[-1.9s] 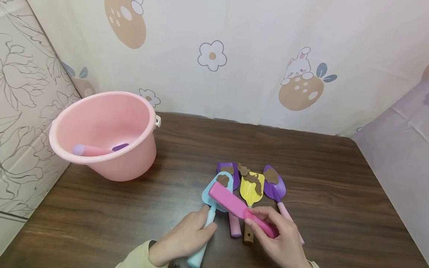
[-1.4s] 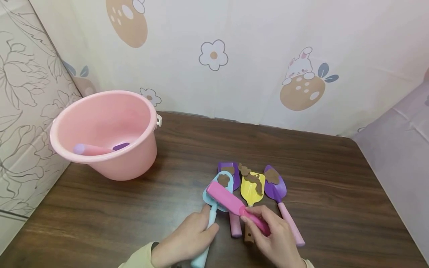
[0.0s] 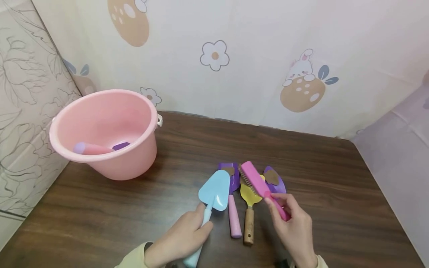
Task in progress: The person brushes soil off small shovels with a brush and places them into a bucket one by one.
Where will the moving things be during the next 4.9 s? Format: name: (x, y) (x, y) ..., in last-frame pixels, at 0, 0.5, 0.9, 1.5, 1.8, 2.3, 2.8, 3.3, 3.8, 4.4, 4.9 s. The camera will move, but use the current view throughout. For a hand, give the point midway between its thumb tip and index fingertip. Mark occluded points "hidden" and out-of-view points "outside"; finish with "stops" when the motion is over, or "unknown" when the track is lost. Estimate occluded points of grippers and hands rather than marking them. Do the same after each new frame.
light blue shovel: (212, 201) (219, 204) (220, 206) (222, 199) (222, 197) (221, 195) (224, 203) (225, 198) (221, 191) (228, 205) (224, 195)
pink scrubbing brush: (261, 188) (254, 190) (254, 190) (248, 199) (246, 205) (243, 207) (259, 189) (252, 200) (239, 215) (255, 187) (246, 209)
left hand: (216, 223) (222, 224) (223, 228) (225, 223) (226, 221) (226, 219) (226, 227) (229, 223) (227, 217) (233, 229) (228, 220)
right hand: (279, 201) (271, 204) (270, 204) (263, 209) (258, 214) (256, 214) (275, 204) (264, 211) (255, 223) (269, 202) (258, 218)

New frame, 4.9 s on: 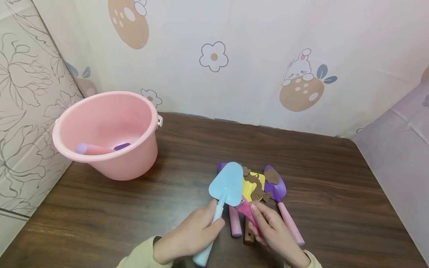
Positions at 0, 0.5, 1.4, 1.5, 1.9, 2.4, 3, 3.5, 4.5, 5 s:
light blue shovel: (223, 194) (224, 196) (216, 192) (210, 185) (176, 154) (135, 120) (120, 114) (121, 127) (120, 142) (103, 144)
pink scrubbing brush: (246, 208) (249, 202) (265, 186) (266, 186) (268, 189) (265, 190) (265, 192) (264, 192) (264, 193) hidden
left hand: (228, 218) (228, 221) (222, 216) (218, 210) (183, 178) (139, 138) (112, 131) (109, 136) (113, 139) (112, 143)
right hand: (257, 216) (263, 213) (282, 202) (282, 203) (285, 205) (282, 205) (282, 207) (282, 209) (284, 211) unknown

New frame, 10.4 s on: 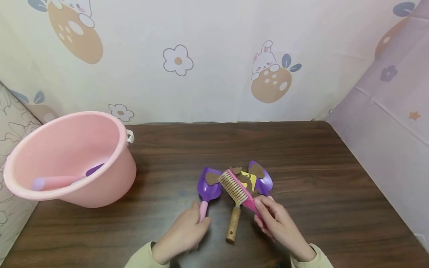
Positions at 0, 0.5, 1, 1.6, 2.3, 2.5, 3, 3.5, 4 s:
pink scrubbing brush: (242, 197) (234, 200) (226, 213) (231, 205) (246, 184) (250, 181) (226, 210) (226, 206) (249, 183)
purple square shovel with pink handle: (206, 197) (201, 201) (205, 194) (202, 205) (208, 210) (207, 210) (207, 212) (209, 212) (215, 219)
left hand: (209, 210) (207, 222) (206, 225) (208, 230) (211, 236) (210, 235) (211, 233) (212, 233) (215, 248)
right hand: (262, 209) (254, 213) (244, 221) (248, 213) (263, 195) (267, 194) (244, 218) (243, 215) (263, 196)

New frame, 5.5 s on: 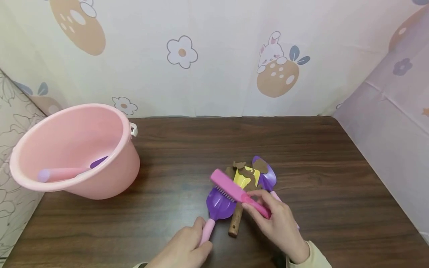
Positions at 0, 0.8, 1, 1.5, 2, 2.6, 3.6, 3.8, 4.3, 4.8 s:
pink scrubbing brush: (237, 193) (246, 194) (238, 207) (228, 216) (230, 213) (244, 192) (243, 198) (237, 207) (228, 216) (247, 187)
purple square shovel with pink handle: (215, 213) (215, 206) (216, 204) (216, 206) (216, 208) (216, 211) (214, 207) (214, 206) (216, 207) (216, 210)
left hand: (217, 242) (215, 235) (217, 233) (219, 231) (219, 235) (217, 240) (216, 236) (218, 234) (219, 235) (216, 238)
right hand: (254, 203) (258, 201) (249, 211) (247, 226) (249, 223) (260, 207) (257, 209) (252, 217) (248, 225) (264, 204)

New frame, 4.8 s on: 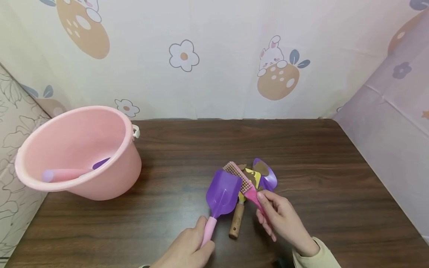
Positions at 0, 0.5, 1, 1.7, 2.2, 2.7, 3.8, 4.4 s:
pink scrubbing brush: (247, 188) (256, 180) (254, 183) (252, 184) (251, 185) hidden (250, 186) (251, 187)
purple square shovel with pink handle: (217, 211) (218, 215) (207, 201) (182, 179) (150, 163) (123, 149) (88, 148) (83, 156)
left hand: (217, 239) (220, 242) (209, 228) (187, 211) (160, 196) (133, 184) (81, 175) (70, 176)
right hand: (265, 205) (275, 199) (272, 200) stops

